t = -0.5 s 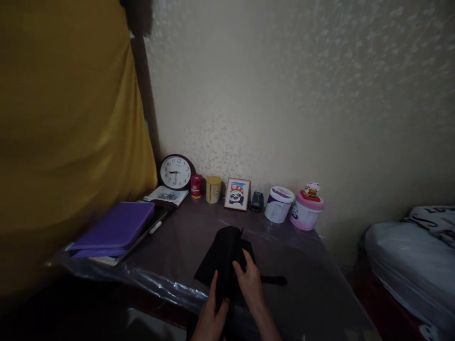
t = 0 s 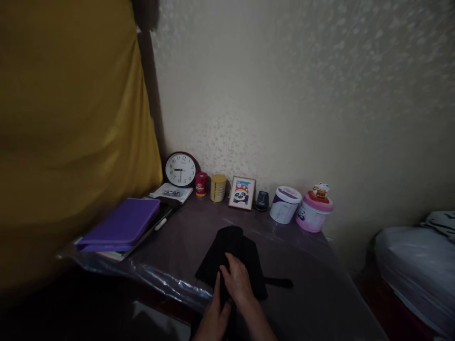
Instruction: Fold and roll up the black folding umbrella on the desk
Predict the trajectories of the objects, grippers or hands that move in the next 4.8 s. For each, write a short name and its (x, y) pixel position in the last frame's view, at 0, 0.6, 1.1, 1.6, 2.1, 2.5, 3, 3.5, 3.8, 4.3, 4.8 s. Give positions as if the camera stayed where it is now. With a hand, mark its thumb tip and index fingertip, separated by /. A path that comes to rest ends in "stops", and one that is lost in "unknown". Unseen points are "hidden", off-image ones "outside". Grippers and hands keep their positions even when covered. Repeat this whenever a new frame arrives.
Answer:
right hand: (225, 267)/(224, 254) (218, 280)/(214, 285) (227, 269)/(219, 266) (235, 233)/(232, 228) (264, 258)/(258, 257) (255, 258)/(249, 253) (263, 259)/(260, 256) (258, 267)/(255, 266) (257, 271)/(256, 264) (233, 256)/(234, 243) (222, 265)/(221, 253)

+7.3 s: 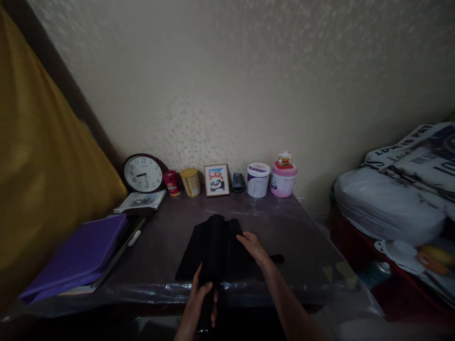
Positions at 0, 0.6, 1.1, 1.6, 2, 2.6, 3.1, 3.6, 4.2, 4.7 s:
right hand: (238, 236)/(239, 240) (227, 225)/(224, 225) (209, 232)/(211, 228) (208, 237)/(211, 227) (198, 239)/(203, 240) (211, 258)/(204, 253) (215, 222)/(213, 216) (242, 233)/(240, 231) (235, 230)/(234, 235) (241, 226)/(238, 230)

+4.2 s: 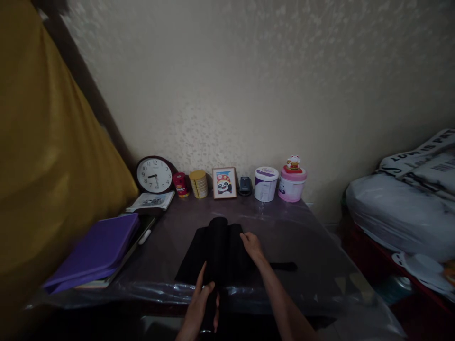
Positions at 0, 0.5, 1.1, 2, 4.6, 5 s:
black folding umbrella: (216, 256) (218, 257) (220, 257) (222, 257) (238, 256) (244, 257)
left hand: (214, 279)/(204, 263) (218, 280)/(204, 267) (225, 283)/(210, 266) (229, 290)/(216, 265) (254, 302)/(249, 283) (249, 310)/(241, 286)
right hand: (242, 234)/(241, 239) (248, 230)/(245, 234) (225, 227)/(225, 229) (229, 232)/(231, 226) (235, 237)/(249, 228) (240, 237)/(256, 229)

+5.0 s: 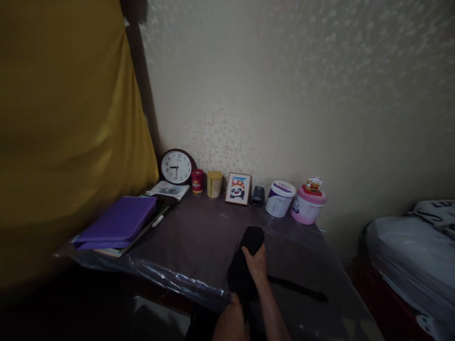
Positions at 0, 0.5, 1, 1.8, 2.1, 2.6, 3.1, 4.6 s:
left hand: (243, 324)/(238, 296) (250, 310)/(257, 321) (251, 323)/(249, 303) (260, 320)/(257, 327) (256, 317)/(251, 304) (255, 318)/(254, 312) (257, 315)/(253, 310) (255, 303)/(251, 281)
right hand: (246, 246)/(262, 242) (255, 247)/(256, 245) (252, 246)/(258, 239) (255, 248)/(254, 243) (249, 247)/(255, 240) (254, 248)/(254, 246) (252, 247)/(253, 244) unknown

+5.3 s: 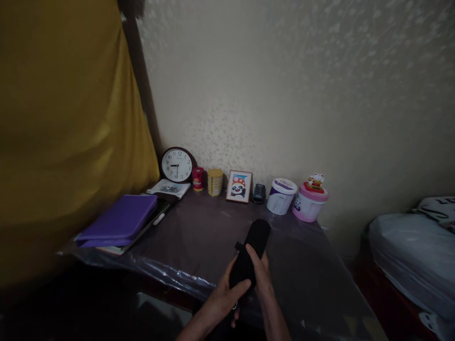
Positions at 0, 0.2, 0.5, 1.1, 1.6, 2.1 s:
black folding umbrella: (247, 260) (241, 260) stops
left hand: (247, 279)/(235, 256) (242, 282)/(228, 253) (238, 282)/(231, 253) (228, 277)/(231, 249) (228, 281)/(234, 256) (228, 282)/(231, 254)
right hand: (249, 246)/(253, 240) (245, 249)/(255, 234) (243, 250)/(239, 251) (248, 251)/(244, 255) (243, 250)/(241, 254) (235, 248)/(233, 251)

